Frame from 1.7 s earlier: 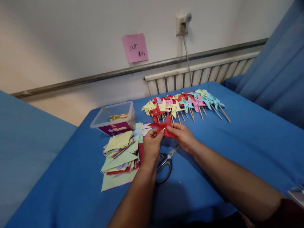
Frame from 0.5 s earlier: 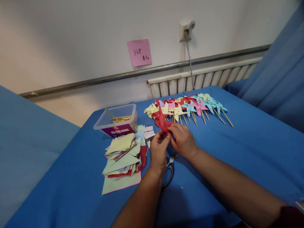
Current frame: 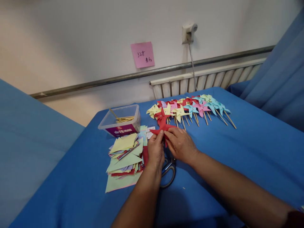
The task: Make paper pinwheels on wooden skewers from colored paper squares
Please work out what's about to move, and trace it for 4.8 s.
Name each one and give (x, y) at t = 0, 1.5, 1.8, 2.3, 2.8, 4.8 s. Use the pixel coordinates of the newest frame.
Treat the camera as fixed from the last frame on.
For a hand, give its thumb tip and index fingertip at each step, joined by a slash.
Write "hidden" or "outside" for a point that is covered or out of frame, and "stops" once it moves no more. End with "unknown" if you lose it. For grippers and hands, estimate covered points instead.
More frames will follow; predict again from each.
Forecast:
red paper pinwheel: (163, 128) (167, 132) stops
left hand: (164, 131)/(164, 135) (171, 135)/(170, 133) (171, 135)/(170, 133) (172, 135)/(171, 134) (170, 135)/(169, 137) (166, 133)/(164, 138)
right hand: (167, 141)/(163, 134) (171, 133)/(173, 135) stops

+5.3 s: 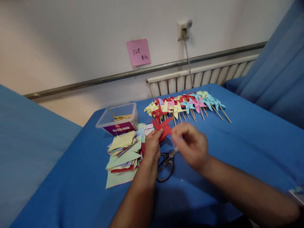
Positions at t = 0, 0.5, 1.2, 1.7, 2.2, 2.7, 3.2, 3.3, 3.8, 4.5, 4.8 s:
red paper pinwheel: (163, 129) (169, 131) (169, 132) (166, 132) (164, 130) (167, 131) (169, 132) (170, 132) (170, 133) (176, 136) (173, 137)
left hand: (164, 129)/(162, 135) (169, 132)/(165, 136) (170, 132)/(166, 136) (166, 133)/(164, 137) (163, 132)/(161, 133) (165, 133)/(164, 134) (169, 133)/(167, 135) (170, 133)/(168, 136) (170, 133)/(168, 138) (175, 136)/(172, 141) (173, 135)/(172, 138)
right hand: (174, 142)/(179, 143) (169, 131)/(169, 134) (169, 130)/(171, 134) (177, 124)/(171, 133) (179, 122)/(174, 130) (181, 121)/(178, 127) (179, 122)/(174, 128) (173, 127)/(172, 130) (170, 130)/(169, 132) (176, 125)/(177, 128) (174, 125)/(174, 129)

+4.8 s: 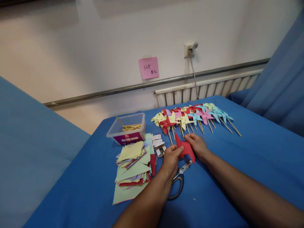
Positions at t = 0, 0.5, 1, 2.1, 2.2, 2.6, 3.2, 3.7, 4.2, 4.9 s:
red paper pinwheel: (184, 148) (184, 146) (183, 144) (186, 151) (183, 157) (185, 156) (188, 154) (184, 147) (179, 136) (174, 138)
wooden skewer: hidden hidden hidden hidden hidden hidden (125, 113) (197, 122) (200, 142) (186, 147)
right hand: (184, 136)/(185, 140) (187, 136)/(184, 137) (183, 144)/(182, 137) (138, 128)/(134, 127) (136, 130)/(134, 130) (137, 133)/(134, 132) (128, 120)/(128, 120) (194, 122)/(192, 122) (194, 132)/(192, 132) (183, 143)/(182, 148)

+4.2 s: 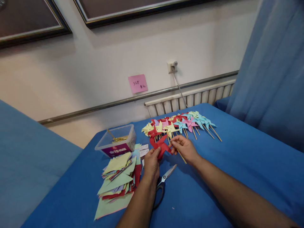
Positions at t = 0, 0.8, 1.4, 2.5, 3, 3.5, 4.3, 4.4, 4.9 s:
wooden skewer: (178, 151) (169, 157) (169, 158) (171, 160) stops
left hand: (161, 147)/(160, 151) (161, 151)/(160, 154) (161, 150)/(160, 154) (162, 150)/(161, 155) stops
right hand: (172, 142)/(171, 142) (165, 153)/(166, 158) (166, 155)/(166, 160) (166, 156)/(164, 152) (166, 156)/(164, 152) (166, 157)/(163, 152) (166, 157)/(163, 151) (167, 157)/(163, 152) (167, 155)/(164, 152)

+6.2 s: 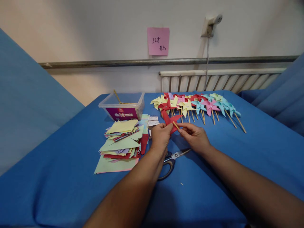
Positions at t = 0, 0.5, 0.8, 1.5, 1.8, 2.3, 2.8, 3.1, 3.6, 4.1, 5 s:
red paper pinwheel: (171, 122) (171, 122) (172, 122) (173, 121) (173, 120) (175, 117) (177, 121) (179, 120) (178, 120) (178, 121) (183, 126)
wooden skewer: (184, 137) (185, 137) (184, 138) (185, 137) (185, 135) (184, 134) (184, 139) (183, 141) (181, 144) (177, 146) (178, 148)
left hand: (174, 124)/(171, 130) (175, 123)/(171, 130) (175, 123)/(172, 130) (176, 124)/(174, 128) (177, 124)/(175, 128) (180, 125)/(179, 124) (174, 119)/(176, 120) (176, 119)/(171, 119) (179, 121)/(175, 123) (177, 121)/(174, 124) (184, 126)/(180, 126)
right hand: (179, 131)/(175, 125) (179, 130)/(175, 126) (180, 130)/(175, 125) (181, 130)/(177, 125) (182, 130)/(183, 133) (182, 128)/(182, 130) (180, 127)/(180, 128) (179, 128)/(179, 130) (177, 128)/(178, 130) (176, 131)/(176, 132) (186, 121)/(186, 125)

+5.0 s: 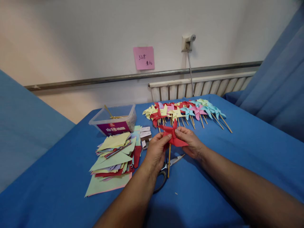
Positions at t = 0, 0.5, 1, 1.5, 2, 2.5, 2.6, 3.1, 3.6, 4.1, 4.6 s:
red paper pinwheel: (173, 136) (176, 138) (174, 137) (173, 136) (173, 137) (173, 137) (174, 138) (175, 138) (174, 138) (166, 135) (166, 136)
left hand: (173, 135)/(170, 135) (176, 138)/(173, 137) (174, 136)/(172, 135) (172, 136)/(171, 135) (174, 138)/(171, 136) (173, 137)/(173, 135) (173, 137)/(173, 136) (174, 138)/(173, 137) (175, 138)/(172, 137) (167, 134)/(163, 136) (168, 135)/(164, 137)
right hand: (175, 130)/(176, 134) (179, 126)/(181, 132) (179, 127)/(176, 130) (177, 129)/(174, 133) (175, 132)/(175, 135) (177, 130)/(174, 129) (176, 130)/(175, 131) (175, 131)/(175, 132) (177, 129)/(176, 133) (167, 145)/(170, 132) (168, 142)/(170, 133)

